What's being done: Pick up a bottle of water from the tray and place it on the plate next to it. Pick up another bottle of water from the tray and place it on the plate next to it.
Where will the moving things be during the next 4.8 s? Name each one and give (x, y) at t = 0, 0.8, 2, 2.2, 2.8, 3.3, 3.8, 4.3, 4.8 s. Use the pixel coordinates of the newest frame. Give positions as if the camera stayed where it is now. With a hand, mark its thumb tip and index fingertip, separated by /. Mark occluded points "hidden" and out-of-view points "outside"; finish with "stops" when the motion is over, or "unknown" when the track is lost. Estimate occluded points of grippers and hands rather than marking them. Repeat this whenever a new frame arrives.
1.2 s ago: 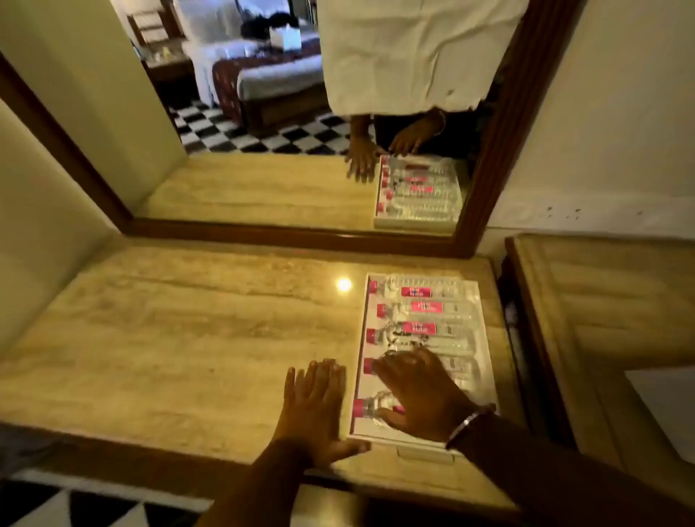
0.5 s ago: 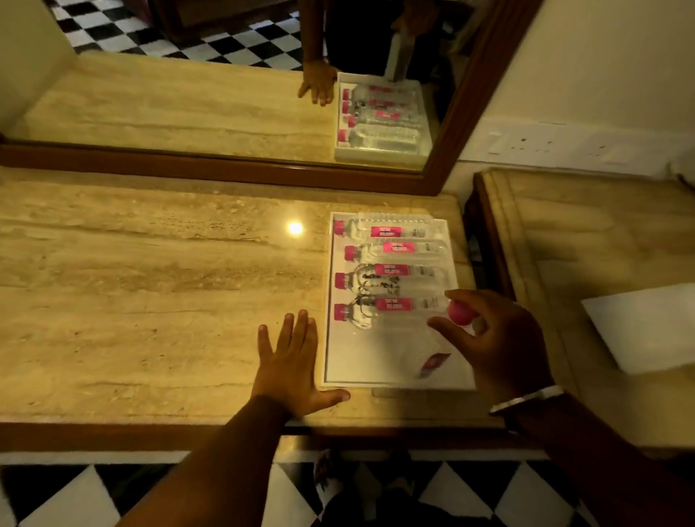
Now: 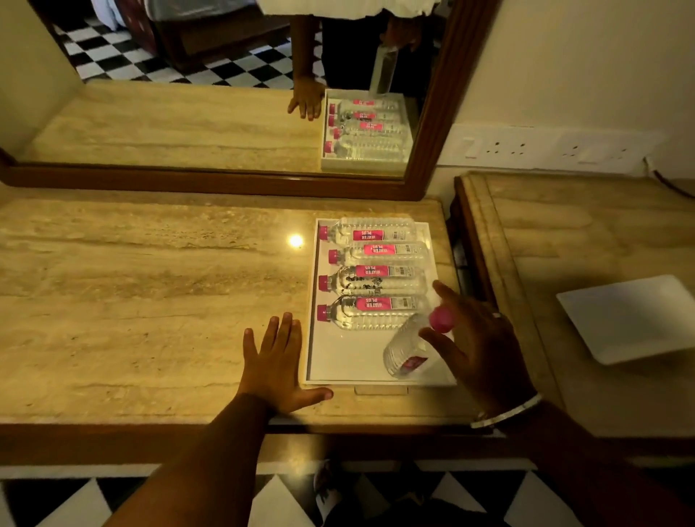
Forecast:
clear water bottle with pink cap: (416, 343) outside (638, 303) stops
clear water bottle with pink cap: (375, 312) (375, 312) (375, 312) (375, 312) (380, 309) (365, 291) (405, 312) (487, 324) outside
left hand: (333, 389)/(294, 318) (646, 365)/(573, 274) (617, 385)/(552, 298) (523, 381)/(453, 301) (330, 404)/(289, 324) (331, 405)/(295, 335) (331, 402)/(293, 328) (367, 374)/(321, 295) (610, 404)/(549, 306)
right hand: (420, 329)/(433, 283) outside outside/(684, 351) (621, 391)/(592, 344) (356, 355)/(339, 308) (339, 286)/(342, 256) (398, 291)/(431, 252) (504, 303)/(573, 250) outside

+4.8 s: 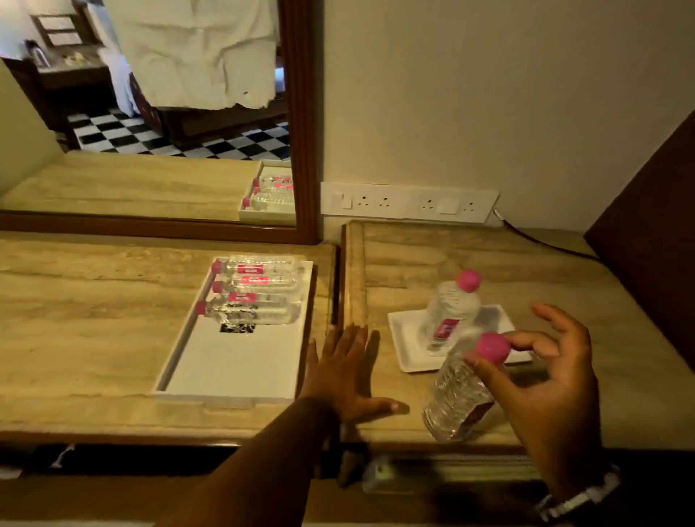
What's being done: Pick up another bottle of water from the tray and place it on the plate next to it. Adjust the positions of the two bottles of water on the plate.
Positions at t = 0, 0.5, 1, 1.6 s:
clear water bottle with pink cap: (464, 391) (557, 321) (505, 312) (479, 312)
left hand: (399, 406)/(366, 323) (444, 398)/(389, 331) (443, 398)/(387, 330) (472, 346)/(417, 299)
right hand: (463, 362)/(524, 303) (568, 294)/(617, 249) (512, 281)/(553, 251) (483, 363)/(507, 306)

